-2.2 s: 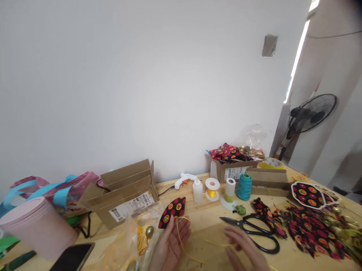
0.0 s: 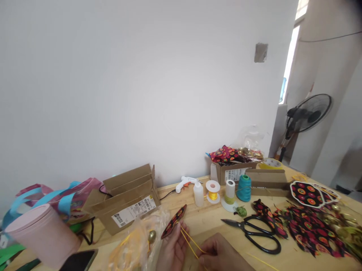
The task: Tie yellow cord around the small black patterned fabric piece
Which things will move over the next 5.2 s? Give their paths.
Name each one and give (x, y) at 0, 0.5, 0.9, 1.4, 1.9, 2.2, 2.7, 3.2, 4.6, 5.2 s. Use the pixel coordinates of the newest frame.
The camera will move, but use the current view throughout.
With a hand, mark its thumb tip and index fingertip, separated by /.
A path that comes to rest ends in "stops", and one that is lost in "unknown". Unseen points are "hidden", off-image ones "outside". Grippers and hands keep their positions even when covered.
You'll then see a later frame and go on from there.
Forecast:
small black patterned fabric piece: (174, 221) (170, 208) (174, 214) (170, 217) (168, 218) (167, 218) (171, 219) (162, 217) (168, 216) (172, 220)
yellow cord: (191, 240) (205, 236) (202, 240) (183, 232) (188, 235) (207, 258) (215, 244) (200, 240) (182, 220) (186, 224)
left hand: (180, 226)/(179, 221) (179, 213)/(180, 207) (182, 218)/(182, 213) (181, 220)/(181, 214) (178, 219)/(178, 213) (178, 219)/(178, 213) (178, 219)/(180, 212) (171, 214)/(172, 208) (176, 217)/(178, 214) (183, 222)/(182, 216)

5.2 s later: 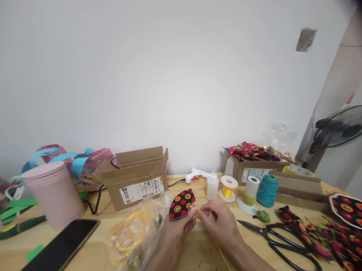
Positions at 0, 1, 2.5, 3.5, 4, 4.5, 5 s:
small black patterned fabric piece: (182, 205) (191, 204) (198, 216) (191, 196) (185, 195) (179, 204) (179, 211)
yellow cord: (197, 212) (202, 227) (195, 232) (195, 225) (210, 194) (202, 203) (202, 263)
left hand: (194, 209)/(192, 203) (201, 210)/(195, 203) (193, 206)/(188, 194) (190, 201)/(190, 196) (183, 197)/(184, 193) (178, 200)/(181, 197) (180, 201)/(184, 199)
right hand: (201, 211)/(199, 214) (202, 204)/(201, 210) (204, 200)/(200, 207) (213, 193)/(210, 203) (225, 191)/(224, 197) (222, 188)/(221, 188) (203, 245)/(192, 245)

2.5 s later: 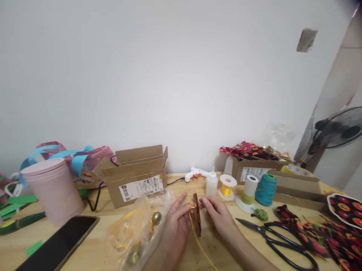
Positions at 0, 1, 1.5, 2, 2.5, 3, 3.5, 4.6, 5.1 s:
small black patterned fabric piece: (197, 214) (190, 195) (184, 194) (178, 202) (177, 209) (182, 211) (183, 214) (190, 220) (182, 207)
yellow cord: (194, 230) (194, 223) (209, 192) (200, 201) (200, 260) (194, 228) (193, 208) (196, 216) (211, 198)
left hand: (191, 204)/(186, 192) (189, 199)/(189, 195) (182, 195)/(183, 192) (177, 198)/(180, 195) (179, 199)/(183, 197) (184, 203)/(185, 195) (185, 207)/(190, 200) (196, 207)/(196, 200) (183, 202)/(187, 199)
right hand: (203, 199)/(199, 205) (212, 191)/(209, 201) (224, 189)/(222, 195) (221, 187)/(220, 186) (201, 242)/(190, 242) (204, 215)/(202, 218) (200, 217)/(196, 216) (196, 219)/(190, 218) (224, 192)/(221, 198)

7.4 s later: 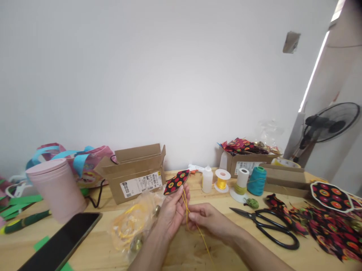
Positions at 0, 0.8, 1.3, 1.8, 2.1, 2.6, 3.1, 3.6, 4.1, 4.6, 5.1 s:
small black patterned fabric piece: (176, 182) (185, 188) (177, 185) (182, 186) (183, 188) (186, 193) (195, 199) (200, 201) (196, 195) (192, 200) (194, 196)
yellow cord: (187, 211) (226, 240) (241, 245) (215, 228) (207, 223) (195, 211) (193, 204) (193, 221) (192, 213) (193, 207) (196, 204)
left hand: (182, 189)/(181, 184) (191, 195)/(191, 190) (184, 192)/(186, 186) (190, 194)/(190, 189) (192, 196)/(193, 193) (191, 195)/(193, 194) (193, 194)/(196, 202) (202, 211)/(200, 215) (198, 203)/(198, 207) (200, 206)/(200, 206) (203, 206)/(199, 202)
right hand: (191, 214)/(185, 220) outside outside (255, 253)/(260, 269) (194, 208)/(191, 210) (197, 205)/(195, 217) (196, 210)/(192, 219) (198, 224)/(197, 229) (200, 210)/(200, 221) (200, 206)/(197, 215) (201, 204)/(201, 210)

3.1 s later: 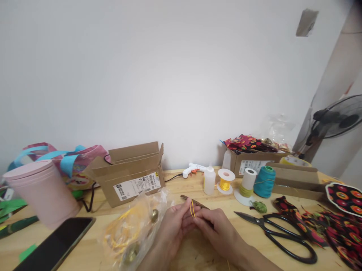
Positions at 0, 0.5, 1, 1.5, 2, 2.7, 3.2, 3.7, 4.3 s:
small black patterned fabric piece: (196, 204) (201, 206) (196, 199) (192, 204) (194, 200) (198, 201) (198, 205) (206, 222) (202, 214)
yellow cord: (193, 210) (193, 229) (192, 220) (193, 212) (197, 209) (196, 210) (206, 204) (219, 220) (225, 249)
left hand: (193, 198)/(196, 207) (203, 217)/(201, 223) (199, 208)/(198, 213) (201, 212)/(201, 211) (204, 211)/(200, 207) (202, 208)/(200, 200) (191, 215)/(190, 225) (206, 233)/(204, 252) (212, 216)/(228, 243)
right hand: (196, 217)/(192, 227) (199, 232)/(198, 238) (200, 217)/(201, 228) (201, 211)/(198, 222) (202, 209)/(202, 215) (203, 205)/(198, 207) (224, 182)/(220, 183) (221, 183)/(218, 184) (224, 186)/(219, 188)

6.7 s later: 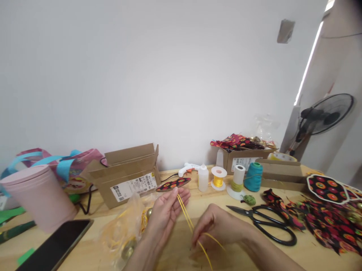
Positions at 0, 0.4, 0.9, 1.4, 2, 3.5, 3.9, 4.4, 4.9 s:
small black patterned fabric piece: (173, 184) (167, 183) (168, 183) (169, 179) (183, 197) (194, 189) (193, 192) (190, 194) (185, 199)
yellow cord: (188, 218) (184, 223) (190, 216) (186, 216) (197, 234) (198, 209) (203, 210) (196, 217) (195, 210)
left hand: (179, 189)/(183, 189) (171, 188)/(175, 187) (169, 190)/(171, 187) (163, 187)/(165, 185) (183, 194)/(186, 204) (197, 206)/(198, 207) (197, 203)/(196, 209) (195, 199)/(188, 219) (192, 196)/(190, 213)
right hand: (197, 246)/(190, 243) outside/(190, 260) (201, 233)/(193, 224) (215, 247)/(208, 244) (203, 199)/(197, 213) (204, 190)/(206, 194) (202, 191)/(203, 194) (200, 193)/(203, 202) (197, 200)/(201, 212)

